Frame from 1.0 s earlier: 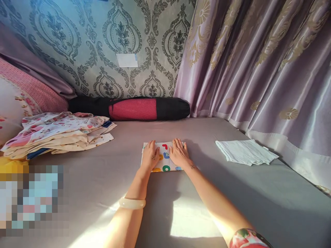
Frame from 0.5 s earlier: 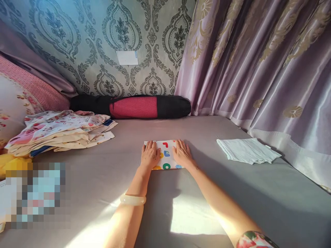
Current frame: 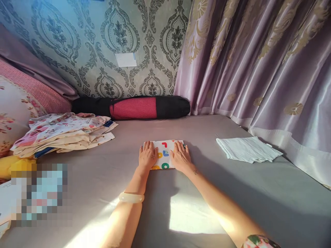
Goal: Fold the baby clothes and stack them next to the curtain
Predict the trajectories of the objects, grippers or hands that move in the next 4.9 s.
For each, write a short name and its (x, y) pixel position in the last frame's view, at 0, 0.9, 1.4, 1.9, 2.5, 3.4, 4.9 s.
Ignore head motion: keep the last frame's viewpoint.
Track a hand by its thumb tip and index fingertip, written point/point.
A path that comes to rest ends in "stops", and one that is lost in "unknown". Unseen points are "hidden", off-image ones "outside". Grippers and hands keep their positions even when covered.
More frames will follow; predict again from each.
white baby garment with colorful letters: (164, 154) (163, 155) (164, 155) (165, 155) (164, 133) (165, 153) (165, 157)
left hand: (156, 148)/(153, 143) (152, 143)/(154, 145) (153, 146)/(153, 143) (152, 145)/(152, 144) (150, 124)/(153, 123) (147, 165)/(152, 166) (163, 151)/(164, 145)
right hand: (170, 151)/(174, 143) (173, 145)/(169, 144) (175, 143)/(173, 141) (176, 144)/(173, 140) (179, 126)/(175, 124) (183, 164)/(177, 165) (167, 153)/(166, 144)

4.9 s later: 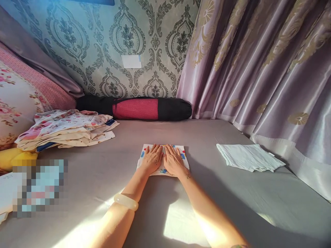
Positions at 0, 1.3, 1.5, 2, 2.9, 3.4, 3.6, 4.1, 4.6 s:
left hand: (161, 153)/(163, 147) (155, 152)/(151, 146) (152, 151)/(149, 145) (149, 151)/(148, 146) (138, 144)/(140, 143) (137, 145)/(140, 143) (137, 145)/(139, 143) (136, 145)/(139, 142) (134, 144)/(137, 142)
right hand: (165, 155)/(165, 146) (173, 154)/(176, 146) (175, 153)/(178, 146) (178, 152)/(182, 146) (159, 156)/(163, 147) (155, 153)/(158, 145) (155, 153)/(159, 145) (148, 153)/(152, 145) (145, 153)/(149, 145)

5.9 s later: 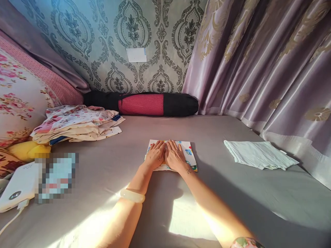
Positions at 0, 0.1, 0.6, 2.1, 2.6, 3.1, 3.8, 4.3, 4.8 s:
white baby garment with colorful letters: (171, 155) (171, 155) (172, 155) (172, 157) (173, 157) (176, 158) (201, 156) (294, 160) (321, 154)
left hand: (163, 150)/(166, 144) (163, 150)/(166, 144) (165, 149)/(165, 143) (151, 145)/(150, 143) (150, 149)/(146, 154) unknown

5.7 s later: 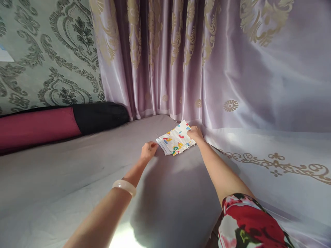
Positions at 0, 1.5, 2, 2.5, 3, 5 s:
white baby garment with colorful letters: hidden (177, 138) (172, 140) (155, 150) stops
left hand: (157, 146)/(158, 147) (101, 171)/(102, 164) (101, 171)/(103, 163) (101, 169)/(102, 163) (65, 171)/(72, 166) unknown

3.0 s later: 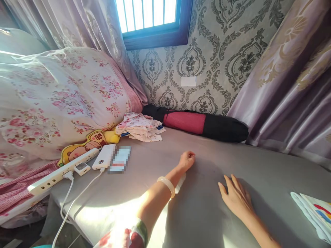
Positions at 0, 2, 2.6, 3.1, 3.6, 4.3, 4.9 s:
pink patterned long-sleeve baby shirt: (134, 123) hidden (165, 124) (191, 147) (207, 181) (224, 184) (217, 191)
right hand: (223, 184)/(226, 177) (218, 184)/(221, 177) (218, 184)/(221, 177) (218, 183)/(220, 175) (218, 184)/(215, 173) (263, 186)/(248, 176) (243, 191)/(239, 193)

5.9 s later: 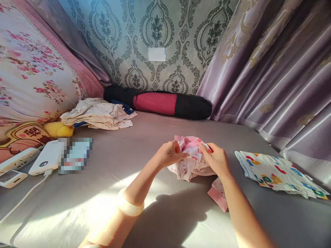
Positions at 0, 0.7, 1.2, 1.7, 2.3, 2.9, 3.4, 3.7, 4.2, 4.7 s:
pink patterned long-sleeve baby shirt: (190, 159) (199, 158) (187, 163) (184, 147) (195, 132) (183, 133) (182, 117) (187, 115) (178, 139) (176, 131)
left hand: (188, 155)/(179, 155) (170, 151)/(169, 152) (146, 126)/(146, 125) (149, 106)/(150, 107) (151, 89)/(151, 93) unknown
right hand: (200, 144)/(202, 150) (214, 147)/(214, 148) (230, 172)/(215, 154) (237, 129)/(237, 131) (245, 102)/(241, 105) (243, 97)/(236, 101) (237, 95)/(234, 100) (260, 106)/(243, 113) (245, 112)/(232, 113) (244, 103)/(233, 104)

